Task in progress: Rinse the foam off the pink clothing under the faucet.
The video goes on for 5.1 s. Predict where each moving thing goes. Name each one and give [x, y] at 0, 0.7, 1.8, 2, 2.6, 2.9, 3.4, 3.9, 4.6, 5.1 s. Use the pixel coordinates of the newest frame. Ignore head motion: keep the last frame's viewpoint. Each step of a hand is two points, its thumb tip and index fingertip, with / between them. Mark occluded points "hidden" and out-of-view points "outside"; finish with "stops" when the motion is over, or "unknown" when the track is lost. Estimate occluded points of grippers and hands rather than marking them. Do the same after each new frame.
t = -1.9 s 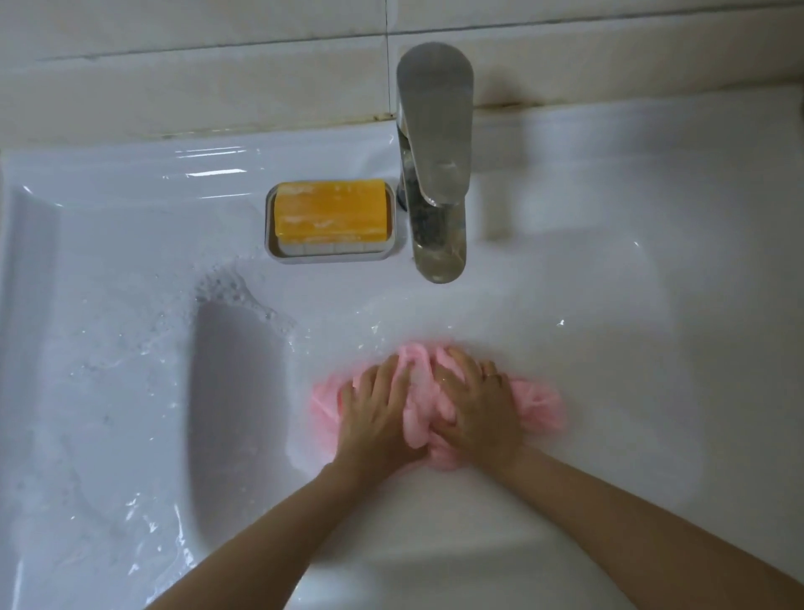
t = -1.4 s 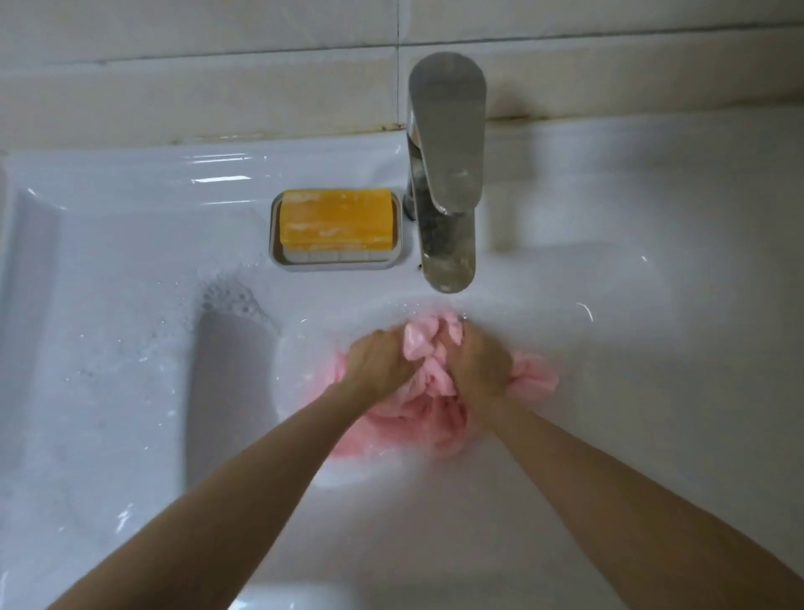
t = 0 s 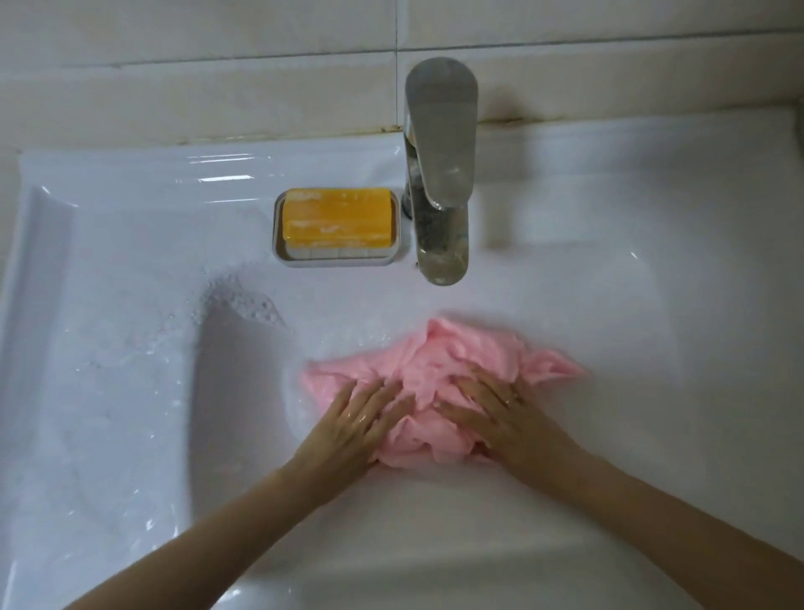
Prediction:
pink clothing: [433, 384] [424, 407] [430, 370] [423, 403] [419, 381] [422, 350] [421, 396] [421, 424] [414, 406] [415, 381]
left hand: [372, 463]/[398, 395] [411, 334]/[409, 361] [449, 389]/[426, 314] [432, 470]/[408, 377] [416, 357]/[397, 363] [418, 410]/[413, 330] [408, 322]/[412, 346] [410, 413]/[400, 389] [433, 449]/[403, 362] [409, 369]/[398, 360]
right hand: [471, 441]/[443, 396] [456, 313]/[436, 352] [442, 360]/[459, 307] [425, 427]/[437, 384] [412, 330]/[426, 339] [436, 372]/[437, 321] [434, 319]/[436, 340] [415, 383]/[428, 366] [409, 429]/[422, 373] [417, 359]/[427, 343]

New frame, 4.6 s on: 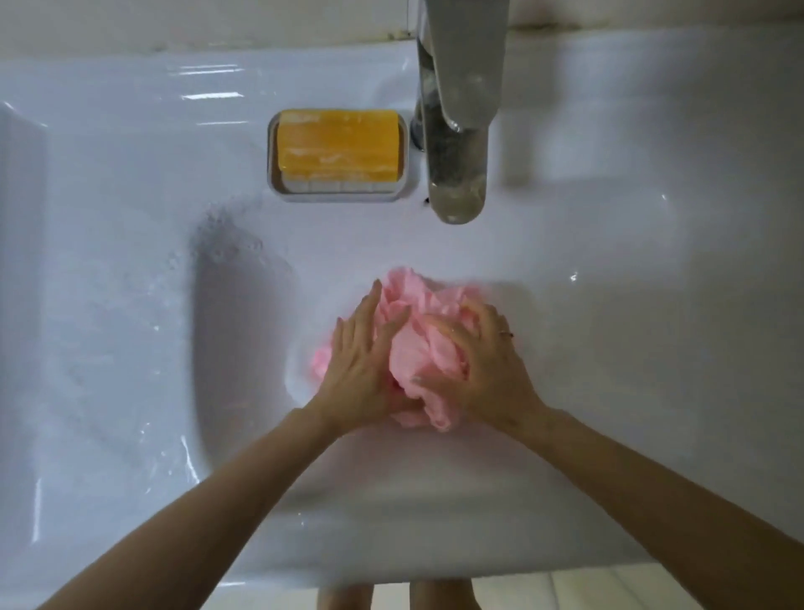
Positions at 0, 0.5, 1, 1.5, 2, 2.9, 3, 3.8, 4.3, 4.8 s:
pink clothing: [417, 350] [419, 325] [414, 323] [351, 336] [354, 376] [347, 401] [349, 399] [352, 399] [349, 413] [377, 400]
left hand: [435, 391]/[407, 306] [412, 313]/[402, 303] [382, 336]/[362, 298] [310, 365]/[279, 325] [343, 454]/[356, 387] [341, 373]/[341, 345] [334, 377]/[335, 361] [348, 392]/[347, 371] [353, 413]/[346, 352] [373, 390]/[372, 376]
right hand: [412, 372]/[426, 318] [421, 303]/[432, 287] [468, 285]/[473, 291] [422, 389]/[429, 359] [372, 331]/[418, 281] [342, 355]/[353, 364] [346, 348]/[355, 365] [359, 344]/[363, 367] [355, 356]/[370, 360] [384, 366]/[382, 365]

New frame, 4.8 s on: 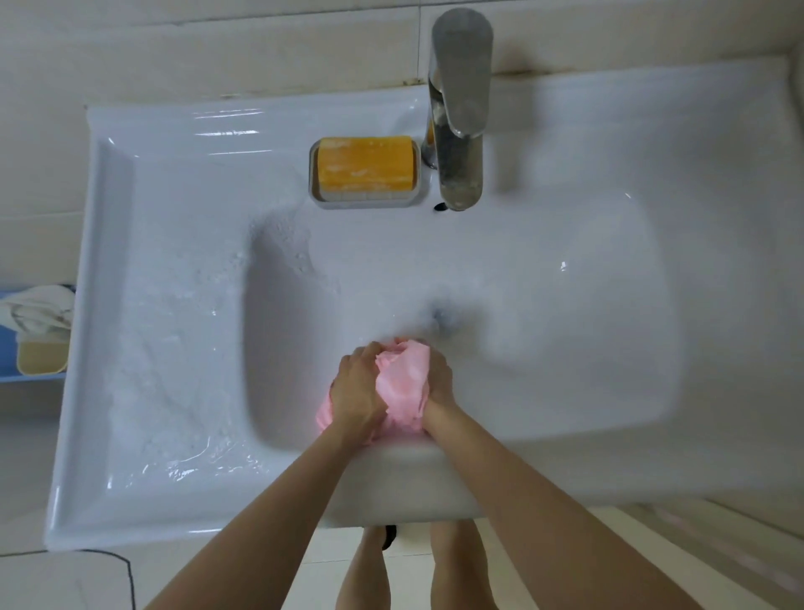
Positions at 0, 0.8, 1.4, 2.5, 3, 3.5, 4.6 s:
pink clothing: [396, 384] [390, 385] [405, 379] [434, 294] [471, 284] [418, 336] [400, 357]
left hand: [393, 373]/[391, 363] [388, 367]/[381, 364] [393, 365]/[382, 359] [397, 266]/[387, 275] [455, 240]/[446, 255] [388, 305]/[375, 289] [407, 373]/[385, 345]
right hand: [402, 353]/[399, 355] [412, 338]/[427, 332] [475, 292]/[467, 278] [409, 250]/[462, 240] [498, 227]/[494, 255] [459, 308]/[463, 314] [436, 330]/[438, 313]

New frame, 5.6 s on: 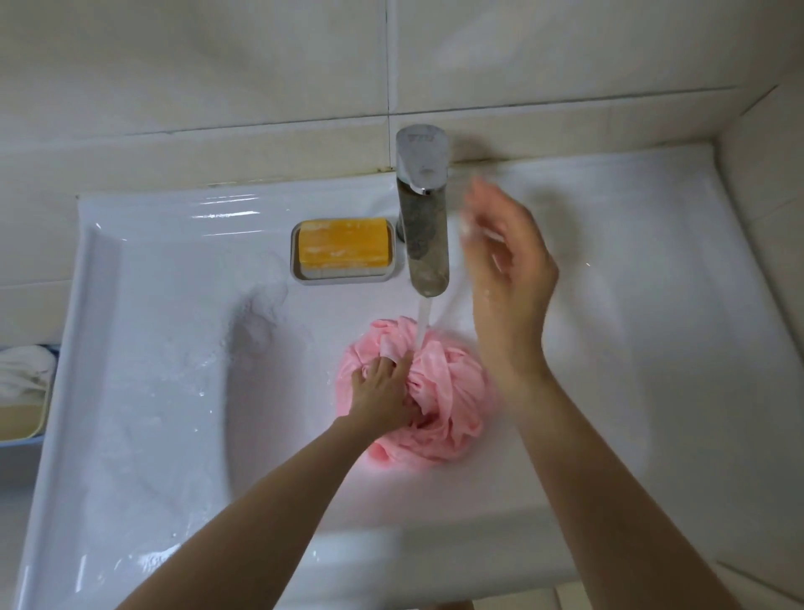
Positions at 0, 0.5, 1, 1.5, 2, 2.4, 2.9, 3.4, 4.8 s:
pink clothing: [421, 392] [420, 394] [420, 394] [417, 396] [413, 396] [402, 413] [412, 405] stops
left hand: [416, 401]/[407, 348] [418, 403]/[409, 349] [415, 403]/[406, 351] [415, 404]/[395, 355] [436, 372]/[405, 335] [438, 404]/[418, 362] [428, 350]/[430, 334] [424, 364]/[431, 333] [412, 401]/[389, 369]
right hand: [461, 223]/[472, 184] [421, 187]/[410, 158] [413, 176]/[400, 158] [421, 367]/[453, 322] [413, 368]/[409, 368] [410, 342]/[398, 334] [401, 199]/[416, 145] [420, 208]/[404, 194] [445, 358]/[479, 341]

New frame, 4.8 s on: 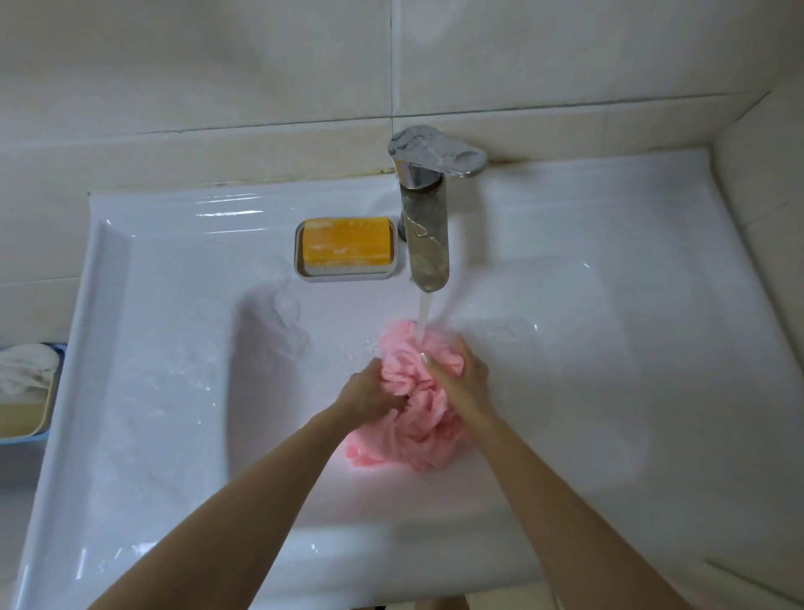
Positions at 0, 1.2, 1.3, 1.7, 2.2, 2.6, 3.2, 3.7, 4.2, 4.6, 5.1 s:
pink clothing: [412, 400] [418, 381] [420, 384] [437, 394] [426, 401] [419, 403] [442, 384] [426, 378] [415, 390] [402, 398] [408, 386]
chrome faucet lever: [437, 151] [437, 151] [437, 151] [437, 151] [437, 151] [437, 151] [437, 151] [445, 171] stops
left hand: [411, 399]/[390, 368] [430, 383]/[407, 362] [425, 370]/[409, 370] [397, 355]/[413, 367] [453, 424]/[416, 350] [421, 396]/[411, 369] [457, 453]/[442, 367] [417, 353]/[421, 356] [426, 353]/[368, 318] [426, 412]/[402, 380] [417, 379]/[412, 321]
right hand: [445, 357]/[478, 340] [424, 342]/[437, 344] [426, 333]/[436, 345] [461, 362]/[449, 381] [420, 338]/[426, 343] [417, 370]/[423, 368] [485, 223]/[498, 124] [501, 246]/[486, 181] [440, 346]/[466, 340] [417, 363]/[433, 351] [430, 321]/[435, 330]

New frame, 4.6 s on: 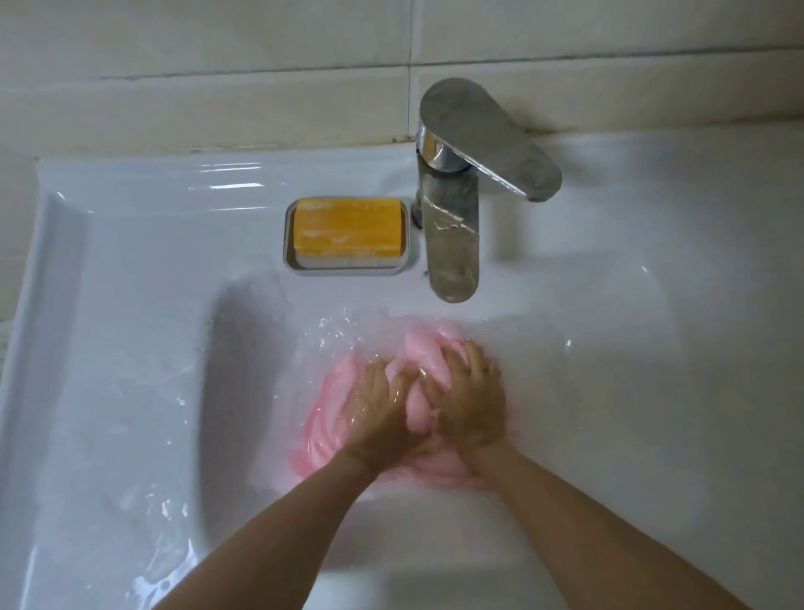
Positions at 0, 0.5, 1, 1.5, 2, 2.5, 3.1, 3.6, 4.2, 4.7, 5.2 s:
pink clothing: [408, 409] [416, 397] [435, 405] [400, 428] [404, 421] [415, 406] [435, 411] [427, 423] [397, 416] [413, 412] [410, 412]
left hand: [436, 427]/[409, 387] [427, 391]/[424, 322] [440, 448]/[400, 353] [403, 429]/[404, 388] [414, 407]/[407, 377] [401, 404]/[395, 379] [406, 403]/[407, 380] [374, 420]/[350, 408] [387, 366]/[376, 382] [424, 423]/[395, 365] [407, 407]/[398, 379]
right hand: [428, 370]/[446, 355] [445, 323]/[450, 331] [464, 350]/[513, 316] [406, 390]/[414, 393] [408, 398]/[414, 388] [441, 346]/[446, 352] [497, 381]/[512, 341] [422, 389]/[419, 378] [449, 393]/[441, 355] [404, 353]/[431, 341] [408, 363]/[415, 374]

